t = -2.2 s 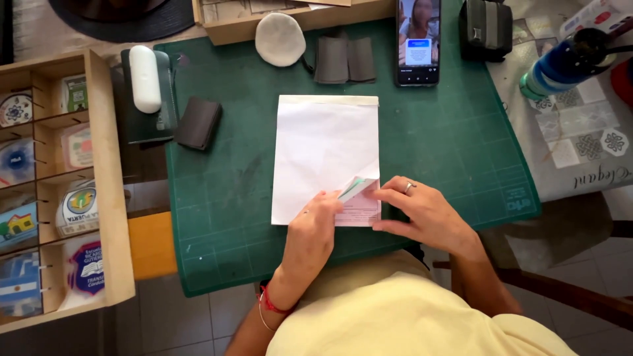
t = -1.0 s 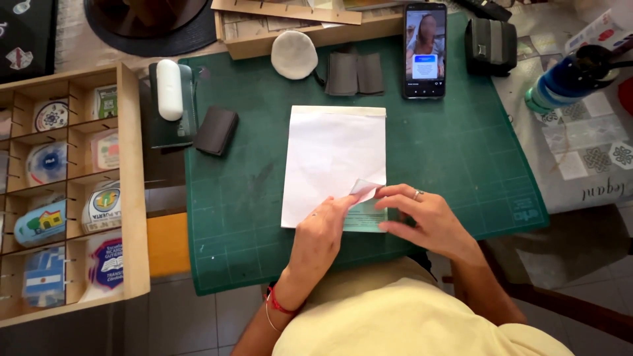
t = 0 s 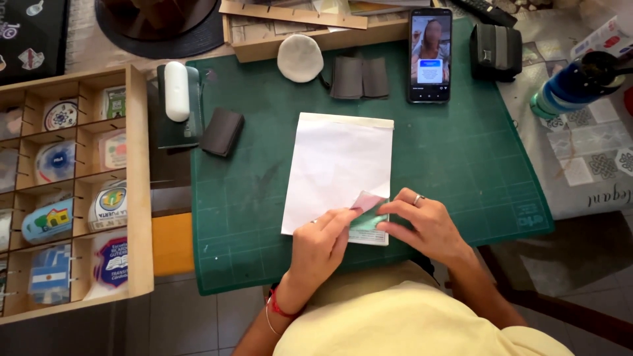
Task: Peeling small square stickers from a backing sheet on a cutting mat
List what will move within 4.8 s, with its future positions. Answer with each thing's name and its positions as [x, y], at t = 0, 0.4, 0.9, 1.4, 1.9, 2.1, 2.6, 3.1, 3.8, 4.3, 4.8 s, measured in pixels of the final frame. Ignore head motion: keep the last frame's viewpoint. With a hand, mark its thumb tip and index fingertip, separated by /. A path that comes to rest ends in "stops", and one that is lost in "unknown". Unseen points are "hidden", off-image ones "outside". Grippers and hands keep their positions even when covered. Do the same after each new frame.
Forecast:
left hand: [348, 223]/[360, 215] [353, 223]/[359, 215] [361, 228]/[360, 216] [347, 218]/[344, 216] [349, 223]/[361, 218] [360, 229]/[361, 216] [362, 230]/[362, 215] [352, 224]/[361, 215] [353, 223]/[360, 217] [354, 225]/[361, 214] [346, 219]/[350, 206]
right hand: [381, 223]/[378, 212] [392, 217]/[381, 206] [385, 214]/[382, 209] [384, 234]/[383, 213] [381, 233]/[381, 215] [380, 226]/[379, 210] [381, 217]/[379, 209] [390, 219]/[387, 201] [380, 230]/[378, 220] [379, 219]/[377, 207] [412, 167]/[415, 133]

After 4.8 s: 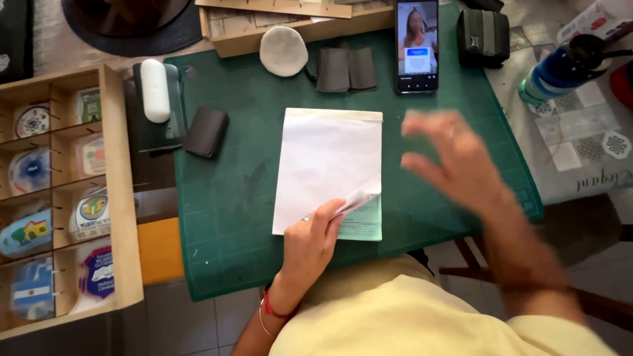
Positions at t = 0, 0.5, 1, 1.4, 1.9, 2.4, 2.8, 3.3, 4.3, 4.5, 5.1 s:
left hand: [338, 217]/[341, 204] [339, 216]/[342, 204] [341, 220]/[355, 213] [358, 235]/[355, 213] [355, 232]/[356, 214] [349, 224]/[350, 223] [351, 223]/[349, 222] [350, 221]/[350, 222] [357, 233]/[353, 219] [357, 233]/[354, 219] [343, 223]/[354, 216]
right hand: [403, 161]/[404, 126] [401, 72]/[408, 22] [448, 52]/[445, 0] [442, 50]/[441, 4] [450, 48]/[446, 10] [450, 49]/[441, 16] [448, 50]/[440, 15] [448, 51]/[441, 16] [450, 56]/[445, 20] [452, 56]/[444, 20] [455, 57]/[446, 19]

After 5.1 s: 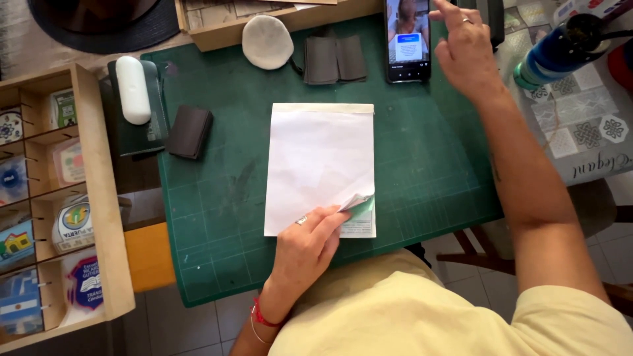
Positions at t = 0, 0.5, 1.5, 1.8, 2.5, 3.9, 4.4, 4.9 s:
left hand: [334, 224]/[345, 217] [328, 219]/[341, 205] [335, 220]/[343, 211] [331, 220]/[344, 210] [328, 221]/[345, 216] [325, 222]/[342, 209] [325, 224]/[339, 209] [346, 235]/[342, 209]
right hand: [446, 44]/[436, 3] [443, 47]/[436, 6] [438, 48]/[436, 6] [436, 43]/[435, 7] outside/[391, 354] [356, 249]/[357, 227] [360, 231]/[357, 216] [359, 222]/[356, 212]

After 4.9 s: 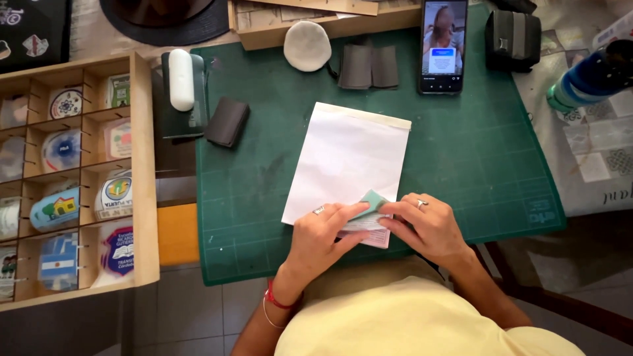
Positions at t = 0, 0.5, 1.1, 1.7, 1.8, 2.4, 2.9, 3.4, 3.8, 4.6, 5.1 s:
left hand: [369, 231]/[367, 206] [355, 223]/[366, 205] [351, 218]/[350, 210] [349, 218]/[369, 210] [349, 218]/[368, 209] [366, 231]/[368, 207] [356, 220]/[370, 209] [346, 220]/[356, 213] [360, 224]/[364, 215] [348, 218]/[358, 207] [349, 219]/[364, 215]
right hand: [383, 220]/[380, 210] [389, 221]/[382, 207] [388, 229]/[388, 214] [377, 242]/[385, 221] [376, 240]/[382, 220] [382, 223]/[386, 205] [391, 227]/[394, 211] [380, 240]/[387, 217] [379, 236]/[382, 215] [383, 234]/[392, 216] [379, 236]/[387, 216]

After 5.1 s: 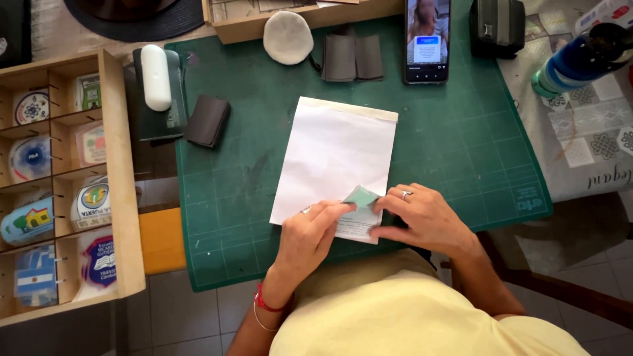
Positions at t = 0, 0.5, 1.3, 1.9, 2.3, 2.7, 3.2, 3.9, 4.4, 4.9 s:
left hand: [337, 216]/[352, 211] [346, 220]/[353, 208] [348, 228]/[353, 208] [336, 219]/[346, 208] [335, 216]/[342, 208] [330, 215]/[352, 207] [332, 216]/[352, 197] [336, 218]/[354, 197] [339, 223]/[354, 200] [332, 217]/[354, 197]
right hand: [369, 232]/[376, 211] [367, 234]/[374, 213] [372, 214]/[377, 213] [381, 204]/[377, 202] [386, 209]/[383, 204] outside/[426, 350] [377, 252]/[377, 213] [369, 228]/[371, 211] [372, 216]/[374, 209] [369, 246]/[367, 208]

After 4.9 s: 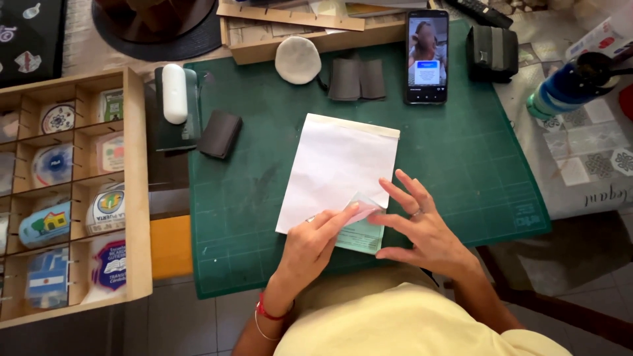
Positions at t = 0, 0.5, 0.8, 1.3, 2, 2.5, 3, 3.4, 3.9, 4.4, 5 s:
left hand: [336, 227]/[357, 209] [336, 227]/[358, 209] [336, 228]/[359, 209] [340, 230]/[358, 211] [352, 236]/[361, 214] [333, 225]/[349, 204] [334, 224]/[353, 218] [340, 226]/[354, 218] [351, 239]/[355, 221] [335, 228]/[344, 219] [344, 230]/[355, 223]
right hand: [371, 257]/[369, 219] [371, 251]/[368, 225] [372, 241]/[373, 223] [375, 232]/[376, 223] [377, 230]/[379, 221] [387, 234]/[389, 215] [372, 246]/[377, 225] [372, 237]/[377, 227] [375, 225]/[380, 228] [375, 245]/[378, 221] [368, 239]/[371, 226]

